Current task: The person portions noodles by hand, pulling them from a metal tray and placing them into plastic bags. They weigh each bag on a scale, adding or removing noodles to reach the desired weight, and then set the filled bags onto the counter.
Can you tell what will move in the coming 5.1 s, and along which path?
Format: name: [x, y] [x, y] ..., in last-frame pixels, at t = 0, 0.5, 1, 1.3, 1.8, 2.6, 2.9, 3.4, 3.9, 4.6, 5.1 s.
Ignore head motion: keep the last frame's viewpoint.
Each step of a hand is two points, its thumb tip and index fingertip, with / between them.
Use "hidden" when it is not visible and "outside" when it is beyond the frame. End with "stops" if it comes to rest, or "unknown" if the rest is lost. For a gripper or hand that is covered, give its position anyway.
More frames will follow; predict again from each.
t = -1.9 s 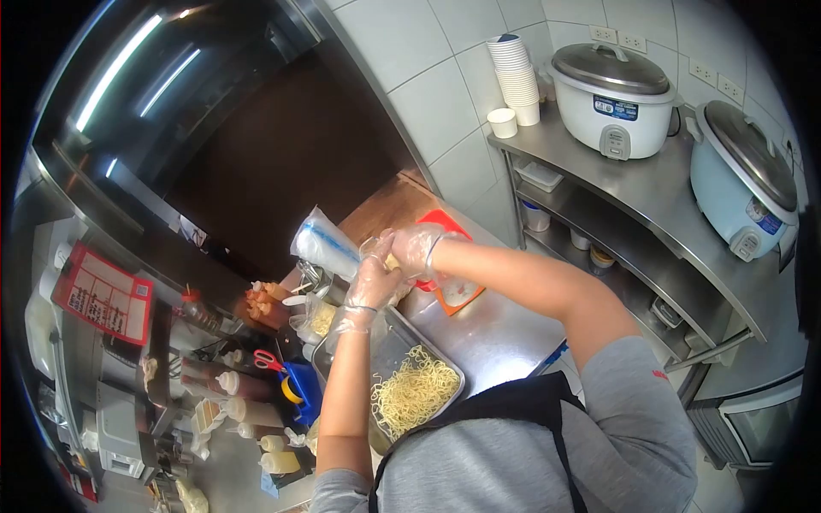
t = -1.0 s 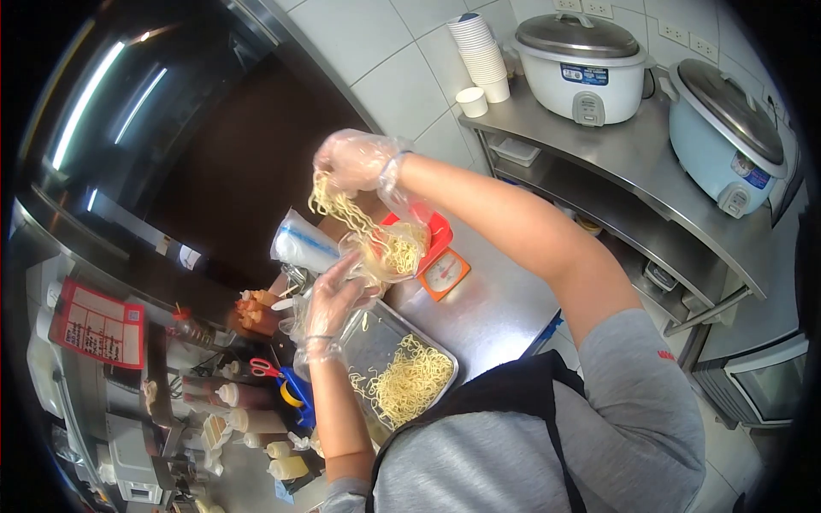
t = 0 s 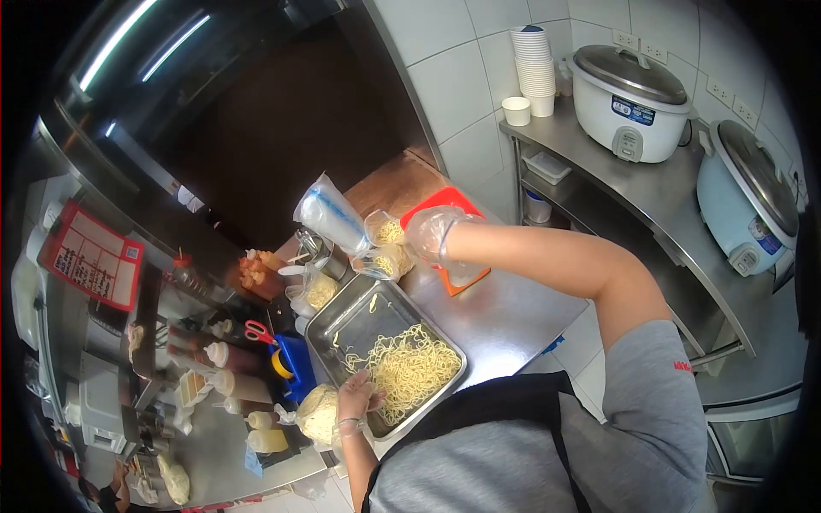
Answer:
small clear plastic noodle bag: [450, 243] [450, 243] [450, 243] [450, 243] [450, 243] [408, 209] [341, 241] [315, 267] [321, 279] [307, 286] [307, 286]
left hand: [371, 385]/[366, 373] [373, 379]/[368, 364] [378, 390]/[371, 375] [391, 406]/[381, 391] [411, 409]/[399, 393] [391, 211]/[381, 172] [298, 197]/[315, 173] [297, 246]/[308, 229] [310, 303]/[314, 285] [364, 409]/[366, 397] [357, 411]/[353, 394]
right hand: [425, 255]/[427, 260] [405, 202]/[406, 200] [307, 108]/[311, 106] [215, 119]/[211, 107] [314, 224]/[277, 209] [446, 187]/[439, 182] [370, 186]/[366, 181] [353, 257]/[346, 250] [387, 335]/[394, 311] [339, 338]/[335, 322] [351, 330]/[343, 327]

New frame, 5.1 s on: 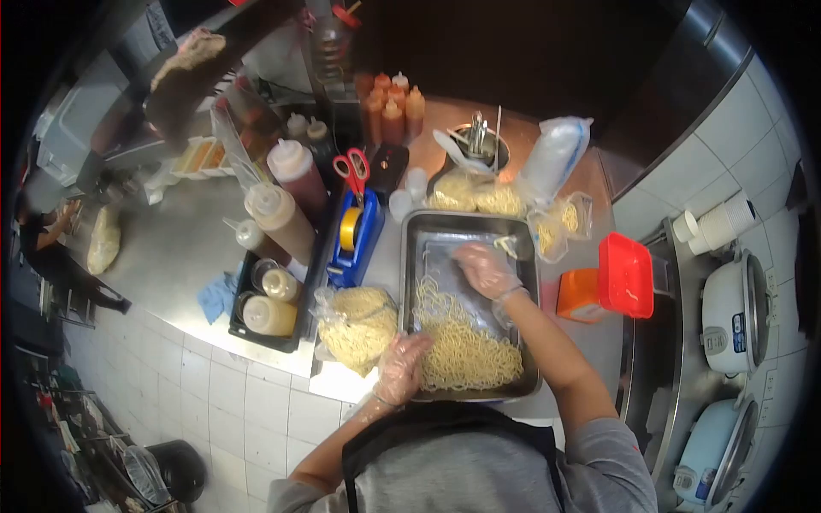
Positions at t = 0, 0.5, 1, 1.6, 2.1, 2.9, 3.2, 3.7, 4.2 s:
small clear plastic noodle bag: hidden hidden hidden hidden hidden [629, 92] [587, 159] [489, 248] [499, 263]
pile of loose yellow noodles: [464, 353] [480, 369] [462, 354] [454, 360] [463, 355] [464, 358] [464, 358] [464, 358] [452, 363]
left hand: [413, 359]/[430, 343] [410, 356]/[429, 340] [412, 355]/[431, 343] [439, 321]/[461, 304] [565, 133]/[551, 123] outside [554, 51]/[528, 50] [441, 259]/[452, 240] [465, 262]/[480, 231]
right hand: [464, 265]/[457, 254] [486, 367]/[473, 351] [491, 358]/[483, 328] [453, 349]/[452, 320] [504, 361]/[503, 339] [558, 321]/[579, 292] [570, 243]/[586, 220] [478, 285]/[483, 261] [452, 363]/[442, 337]

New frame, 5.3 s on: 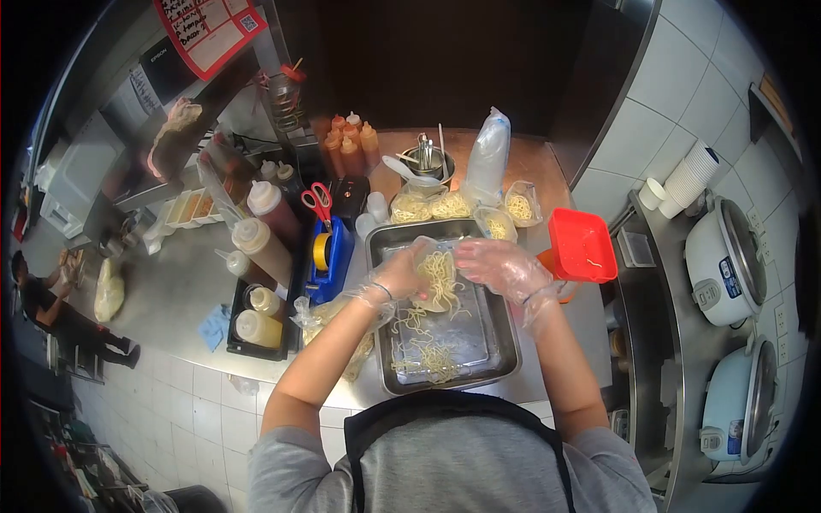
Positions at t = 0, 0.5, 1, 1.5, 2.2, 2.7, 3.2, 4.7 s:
small clear plastic noodle bag: [436, 280] [432, 285] [443, 288] [564, 292] [626, 265] [632, 273] [613, 248] [617, 261]
pile of loose yellow noodles: [437, 278] [431, 284] [439, 285] [528, 302] [600, 255] [593, 252] stops
left hand: [426, 290]/[428, 245] [421, 302]/[422, 253] [438, 298]/[434, 249] [553, 274]/[557, 211] [605, 264]/[611, 220] [606, 308]/[610, 285] [607, 261]/[613, 228] [472, 300]/[463, 267]
right hand: [467, 267]/[460, 254] [442, 280]/[442, 272] [479, 294]/[481, 275] [615, 310]/[613, 273] [663, 368]/[660, 354] [645, 362]/[642, 352] [595, 254]/[592, 240] [682, 62]/[673, 46]

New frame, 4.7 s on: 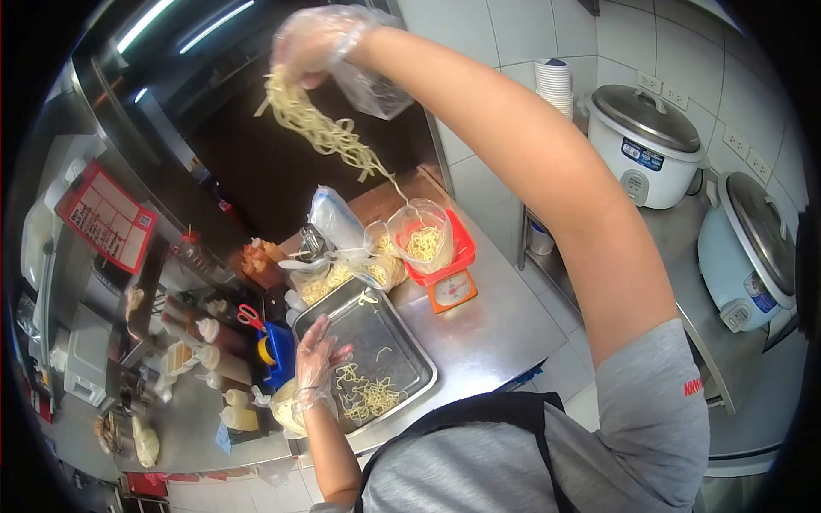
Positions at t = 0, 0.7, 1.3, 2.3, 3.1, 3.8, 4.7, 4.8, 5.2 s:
small clear plastic noodle bag: [422, 239] [422, 239] [422, 239] [422, 239] [396, 174] [398, 220] stops
large clear plastic noodle bag: [287, 407] [287, 407] [287, 407] [287, 407] [287, 407] [298, 402] [327, 346] [331, 340] [335, 349]
pile of loose yellow noodles: [425, 244] [425, 244] [425, 244] [425, 244] [403, 182] hidden hidden hidden hidden
left hand: [332, 340]/[325, 319] [333, 407]/[322, 394] [422, 277]/[424, 274] [347, 377]/[329, 363] [330, 399]/[321, 382] [280, 399]/[276, 396] [319, 337]/[318, 329] [329, 337]/[328, 329] [329, 343]/[334, 344]
right hand: [294, 84]/[295, 74] [342, 274]/[325, 265] [413, 269]/[411, 263] [411, 203]/[408, 179] [387, 139]/[394, 134] [336, 326]/[333, 316] [319, 340]/[319, 332] [326, 339]/[328, 332] [335, 326]/[343, 320]

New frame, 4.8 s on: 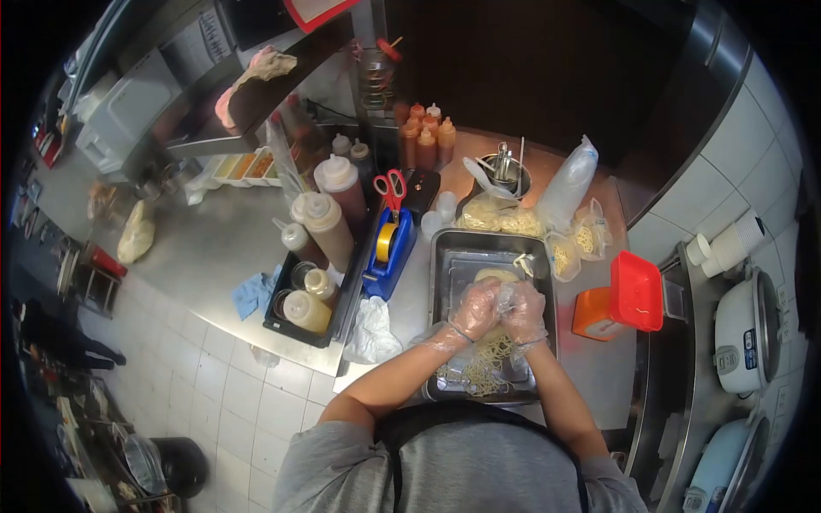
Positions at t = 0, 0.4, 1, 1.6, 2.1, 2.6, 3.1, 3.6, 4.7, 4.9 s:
large clear plastic noodle bag: [498, 301] [485, 306] [480, 307] [497, 299] [489, 296] [483, 299] [503, 284] [493, 298] [384, 311] [379, 340]
large clump of yellow noodles: hidden hidden [481, 304] [497, 300] [487, 296] [482, 302] [499, 292] [487, 308] [493, 297] [493, 293]
left hand: [505, 300]/[511, 292] [497, 305]/[497, 307] [488, 335]/[483, 333] [480, 265]/[483, 258] [433, 259]/[434, 257] [469, 264]/[454, 270] [497, 245]/[497, 244] [479, 255]/[475, 276] [381, 310]/[386, 285] [388, 348]/[373, 308]
right hand: [496, 297]/[504, 292] [499, 281]/[512, 283] [511, 288]/[518, 284] [521, 292]/[526, 289] [535, 311]/[538, 308] [502, 289]/[497, 283] [502, 268]/[499, 261] [517, 280]/[519, 269] [491, 335]/[485, 297] [503, 322]/[503, 287]

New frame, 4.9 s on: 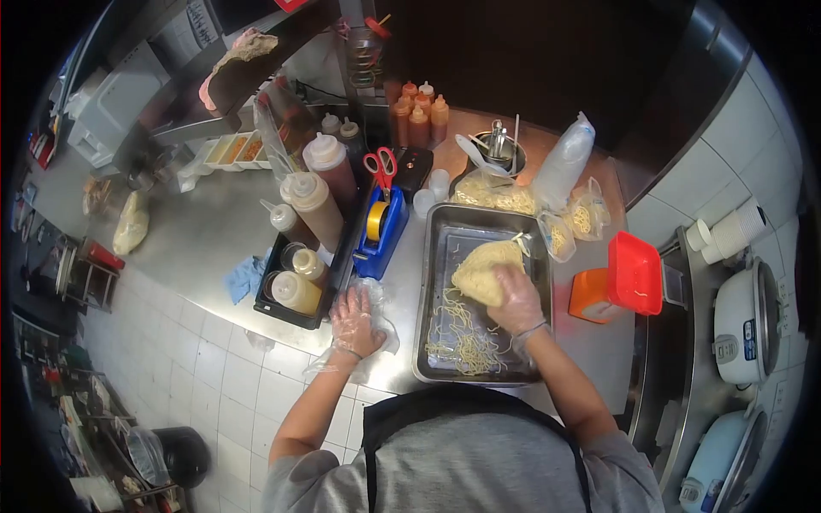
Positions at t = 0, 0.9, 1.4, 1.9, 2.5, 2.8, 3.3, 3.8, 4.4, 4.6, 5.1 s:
large clear plastic noodle bag: [369, 321] [412, 317] [412, 317] [412, 317] [412, 317] [412, 317] [412, 317] [412, 317] [412, 317] [412, 317] hidden
large clump of yellow noodles: [486, 272] [496, 301] [490, 302] [495, 306] [514, 303] [507, 303] [508, 294] [484, 298] [496, 305] [488, 306] [494, 299]
left hand: [380, 329]/[363, 289] [490, 311]/[482, 278] [489, 296]/[490, 282] [485, 287]/[475, 249] [507, 317]/[515, 254] [506, 275]/[508, 247] [508, 242]/[521, 217] [471, 305]/[465, 273] [494, 273]/[493, 257] [472, 264]/[478, 252] [493, 240]/[491, 227]
right hand: [497, 302]/[497, 266] [510, 288]/[519, 281] [498, 308]/[500, 290] [509, 319]/[518, 298] [522, 282]/[525, 267] [543, 280]/[544, 264] [530, 325]/[534, 299] [492, 287]/[498, 263] [507, 272]/[511, 256] [509, 286]/[508, 259] [513, 265]/[521, 249]

